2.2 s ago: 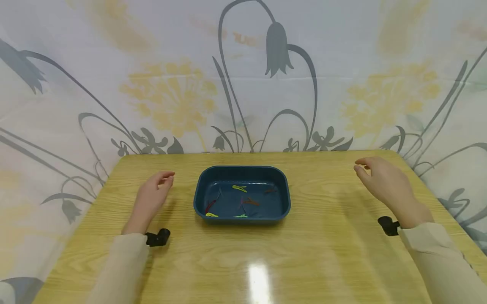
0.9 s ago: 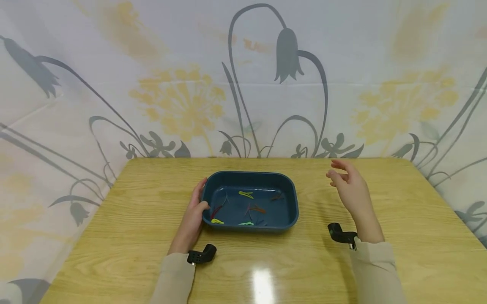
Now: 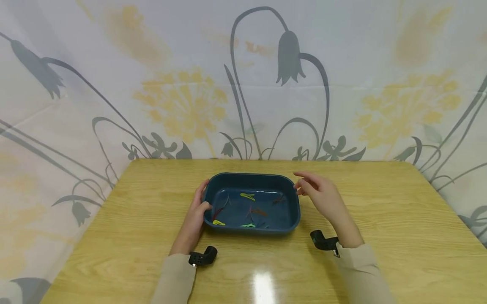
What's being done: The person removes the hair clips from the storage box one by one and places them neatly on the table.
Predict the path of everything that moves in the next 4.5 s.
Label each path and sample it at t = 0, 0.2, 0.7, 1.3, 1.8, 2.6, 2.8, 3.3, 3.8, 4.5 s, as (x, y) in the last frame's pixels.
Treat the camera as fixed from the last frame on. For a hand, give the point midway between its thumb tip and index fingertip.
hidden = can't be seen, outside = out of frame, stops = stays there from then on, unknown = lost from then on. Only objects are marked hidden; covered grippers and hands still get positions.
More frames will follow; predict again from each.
blue hair clip: (262, 225) (262, 225) (262, 225) (262, 225) (262, 225) (262, 225) (262, 222) (259, 217) (258, 217) (257, 208)
right hand: (298, 177) (286, 181) (271, 193) (263, 204) (259, 216) (259, 222) (260, 220) (263, 220) (264, 218) (261, 209)

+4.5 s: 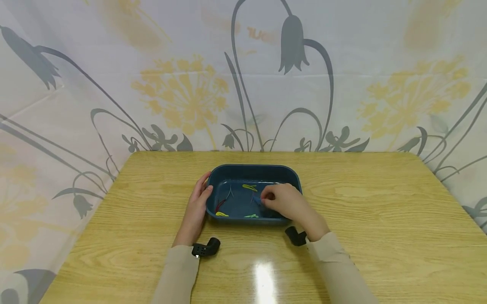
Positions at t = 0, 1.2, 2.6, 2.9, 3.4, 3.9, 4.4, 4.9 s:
blue hair clip: (259, 201) (266, 195) (291, 181) (296, 178) (305, 177) (311, 178) (319, 182) (321, 183)
right hand: (263, 202) (273, 194) (296, 181) (300, 179) (309, 177) (316, 177) (325, 182) (327, 183)

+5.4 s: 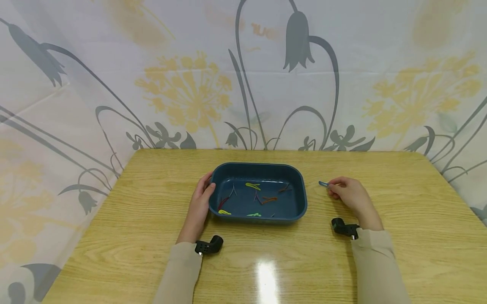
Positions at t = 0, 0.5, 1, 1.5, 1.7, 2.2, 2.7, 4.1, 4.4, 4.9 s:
right hand: (330, 184) (328, 186) (327, 187) (329, 185) (330, 183) (327, 178) (320, 174) (289, 173) (281, 177) (266, 186)

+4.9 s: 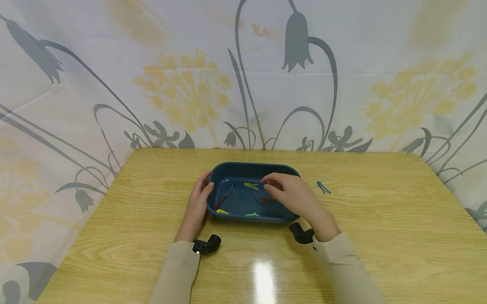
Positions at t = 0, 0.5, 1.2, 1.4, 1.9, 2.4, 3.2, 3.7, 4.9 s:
light green hair clip: (252, 215) (252, 215) (252, 215) (252, 215) (252, 215) (252, 208) (253, 199) (253, 193) (273, 179)
right hand: (264, 186) (253, 195) (248, 202) (248, 206) (251, 212) unknown

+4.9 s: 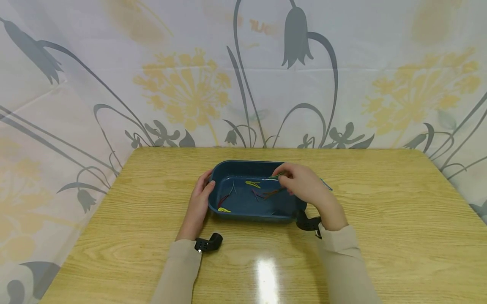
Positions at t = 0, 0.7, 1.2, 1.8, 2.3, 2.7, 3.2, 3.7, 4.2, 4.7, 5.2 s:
light green hair clip: (274, 177) (293, 166) (303, 161) (316, 162) (325, 171) (329, 178) (328, 183) (329, 184) stops
right hand: (278, 176) (296, 167) (305, 161) (318, 163) (330, 170) (333, 175) (330, 181) (329, 182) (329, 183) (330, 183) (332, 178)

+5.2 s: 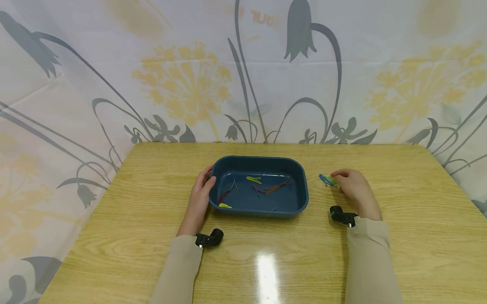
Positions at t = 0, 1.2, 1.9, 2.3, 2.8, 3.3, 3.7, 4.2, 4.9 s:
right hand: (334, 174) (316, 158) (295, 161) (274, 170) (249, 191) (240, 200) (240, 200) (258, 205) (263, 207)

